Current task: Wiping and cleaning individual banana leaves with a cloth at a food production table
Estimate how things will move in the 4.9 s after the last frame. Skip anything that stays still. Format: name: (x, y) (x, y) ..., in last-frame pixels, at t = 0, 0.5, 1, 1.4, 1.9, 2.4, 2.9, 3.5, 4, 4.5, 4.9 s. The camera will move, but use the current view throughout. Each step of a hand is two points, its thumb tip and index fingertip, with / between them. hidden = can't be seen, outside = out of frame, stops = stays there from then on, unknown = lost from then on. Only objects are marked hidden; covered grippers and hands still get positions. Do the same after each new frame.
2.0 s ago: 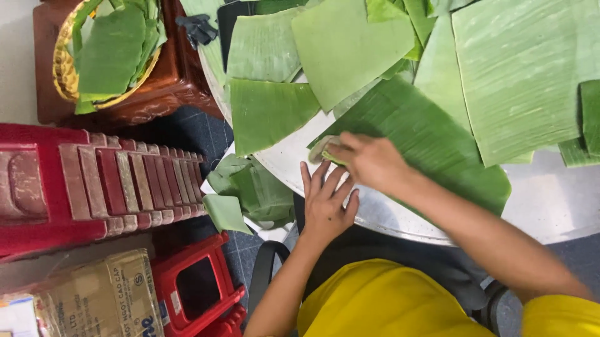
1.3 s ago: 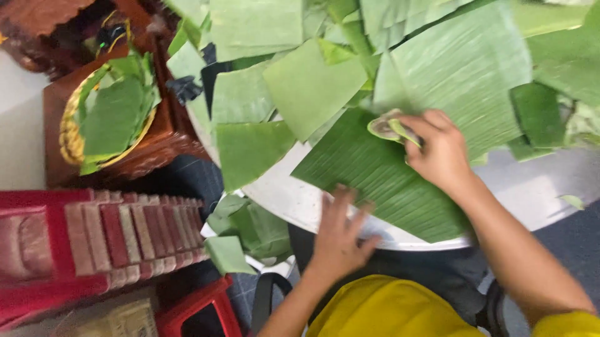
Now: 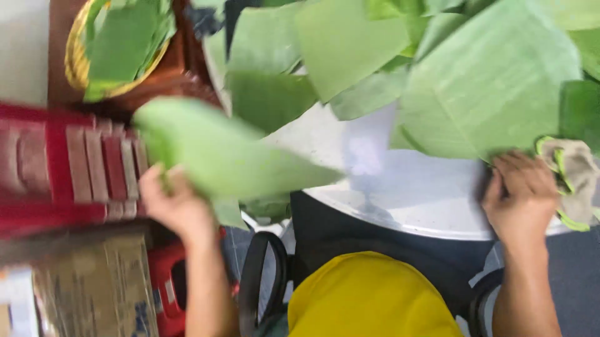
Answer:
beige cloth with green trim: (572, 178) (572, 178) (556, 148) (423, 132) (417, 96) (355, 175) (346, 135) (376, 79) (557, 135) (483, 166) (388, 134)
long dark green banana leaf piece: (230, 154) (235, 199) (248, 176) stops
ribbed banana leaf piece with pale underside: (489, 84) (421, 112) (407, 121) (400, 112) (397, 123) (411, 162) (409, 168) (405, 177) (412, 169) (380, 148) (368, 145)
left hand: (170, 170)/(166, 168) (208, 217)/(194, 222) (307, 189)/(307, 207) (397, 215)/(399, 205) (400, 222)/(402, 212) (378, 205)/(378, 197) (379, 204)/(378, 198) (378, 209)/(379, 200) (343, 186)/(350, 194) (366, 203)/(367, 195) (371, 228)/(381, 220)
right hand: (501, 169)/(492, 161) (383, 209)/(391, 188) (570, 163)/(569, 155) (442, 141)/(440, 137) (429, 108)/(429, 101) (367, 185)/(363, 184) (353, 139)/(348, 132) (400, 84)/(380, 77) (584, 110)/(551, 81) (474, 166)/(487, 151) (403, 152)/(406, 150)

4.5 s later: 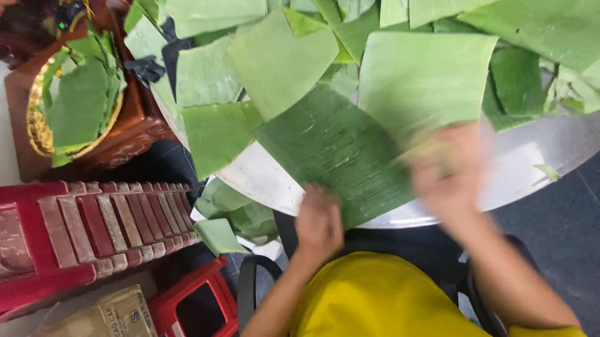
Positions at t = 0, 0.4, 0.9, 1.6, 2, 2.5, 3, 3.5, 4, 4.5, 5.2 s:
beige cloth with green trim: (433, 154) (347, 136) (343, 135) (349, 174) (345, 177) (337, 189) (342, 192) (402, 178) (426, 107) (382, 147) (344, 125)
ribbed banana leaf piece with pale underside: (337, 154) (327, 153) (324, 154) (365, 159) (365, 157) (365, 155) (366, 154) (358, 162) stops
left hand: (335, 210)/(334, 203) (347, 233)/(355, 223) (356, 237)/(364, 226) (354, 129)/(366, 125) (356, 128)/(363, 128) (366, 149)/(363, 128) (369, 154)/(364, 129) (348, 183)/(349, 185) (368, 229)/(376, 218) (352, 224)/(357, 211) (346, 221)/(350, 211)
right hand: (425, 156)/(431, 142) (365, 151)/(367, 149) (360, 146)/(356, 145) (359, 189)/(353, 179) (368, 187)/(364, 178) (356, 199)/(344, 192) (363, 205)/(355, 197) (411, 176)/(409, 163) (442, 138)/(438, 128) (386, 163)/(384, 161) (367, 142)/(375, 138)

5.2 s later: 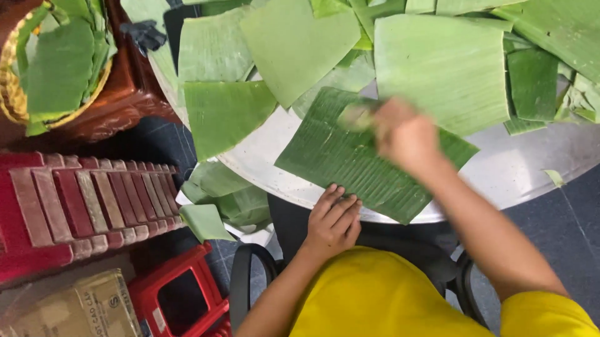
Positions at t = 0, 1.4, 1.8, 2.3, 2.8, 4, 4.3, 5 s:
beige cloth with green trim: (358, 116) (293, 121) (317, 176) (429, 205) (526, 135) (337, 172) (334, 127) (286, 120)
ribbed banana leaf piece with pale underside: (375, 154) (381, 153) (384, 152) (385, 158) (422, 178) (349, 147) (345, 152) (350, 156)
left hand: (359, 214)/(363, 204) (324, 197)/(327, 191) (297, 188)/(292, 173) (321, 197)/(311, 178) (335, 189)/(342, 186) (353, 221)/(359, 212) stops
right hand: (378, 136)/(387, 132) (308, 136)/(299, 132) (322, 186)/(319, 190) (470, 214)/(439, 215) (542, 143)/(542, 134) (352, 188)/(343, 179) (350, 137)/(340, 132) (302, 125)/(293, 118)

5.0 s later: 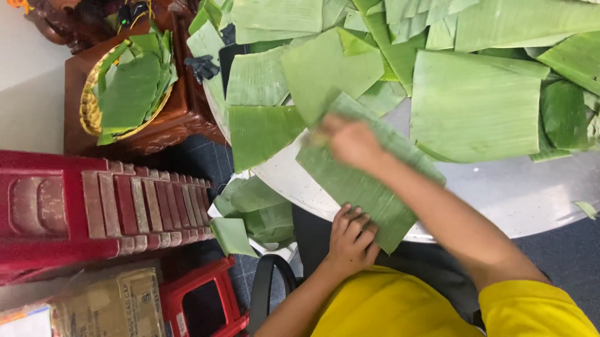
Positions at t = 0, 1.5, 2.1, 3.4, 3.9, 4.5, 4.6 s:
beige cloth with green trim: (314, 138) (403, 149) (498, 116) (390, 205) (419, 230) (389, 194) (360, 173)
ribbed banana leaf piece with pale underside: (370, 171) (367, 175) (317, 159) (350, 161) stops
left hand: (374, 235)/(376, 226) (365, 228)/(372, 214) (272, 189)/(266, 173) (341, 186)/(350, 193) (413, 254)/(416, 201) (356, 209)/(350, 179) (351, 181)/(331, 143)
right hand: (328, 143)/(320, 136) (422, 172)/(414, 157) (497, 114)/(490, 103) (442, 173)/(434, 181) (412, 223)/(402, 218) (392, 186)/(385, 181) (369, 174)/(358, 160)

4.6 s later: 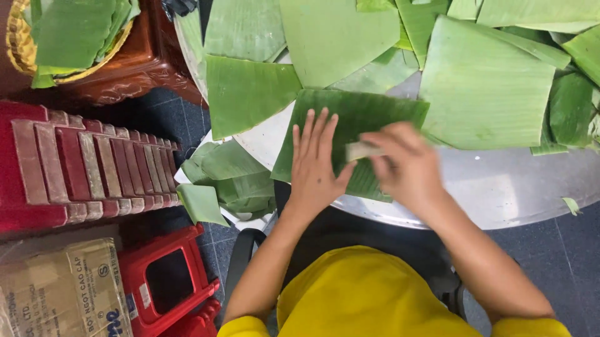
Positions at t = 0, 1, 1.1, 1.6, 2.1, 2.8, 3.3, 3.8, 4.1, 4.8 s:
beige cloth with green trim: (364, 152) (357, 124) (351, 135) (350, 163) (353, 162) (367, 160) (467, 177) (468, 176) (469, 173) (480, 188)
ribbed banana leaf piece with pale underside: (349, 142) (351, 146) (350, 145) (351, 145) (351, 144) (353, 149) (349, 142) (321, 145) (317, 138) (147, 202)
left hand: (351, 160)/(337, 115) (361, 168)/(324, 111) (360, 169)/(324, 112) (355, 178)/(331, 113) (365, 183)/(340, 118) (370, 189)/(349, 129) (353, 170)/(377, 153) (274, 149)/(250, 139) (361, 235)/(358, 194) (65, 233)/(62, 223)
right hand: (372, 153)/(364, 138) (357, 133)/(361, 129) (351, 142)/(356, 144) (352, 177)/(359, 175) (360, 173)/(367, 168) (372, 160)/(376, 159) (488, 159)/(493, 159) (488, 157)/(493, 155) (492, 156)/(496, 151) (501, 160)/(499, 154)

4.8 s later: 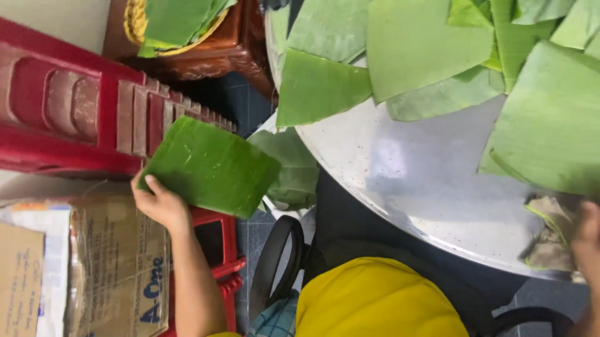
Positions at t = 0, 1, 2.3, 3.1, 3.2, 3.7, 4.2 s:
beige cloth with green trim: (550, 234) outside (383, 161) (479, 118) (410, 161) (423, 200) (472, 203)
ribbed banana leaf piece with pale underside: (211, 168) (290, 168) stops
light green square banana leaf piece: (553, 117) (537, 134) (443, 192) (443, 187) (446, 185) (442, 186) (435, 183)
left hand: (146, 178)/(146, 170) (513, 215)/(539, 199) (381, 215)/(399, 212) (401, 215)/(397, 209) (396, 214)/(395, 209) (405, 214)/(401, 208) (416, 247)/(437, 235)
right hand: (585, 208)/(583, 201) outside (413, 154)/(418, 152) (486, 128)/(493, 134) (416, 175)/(421, 174) (431, 217)/(431, 224) (482, 232)/(486, 253)

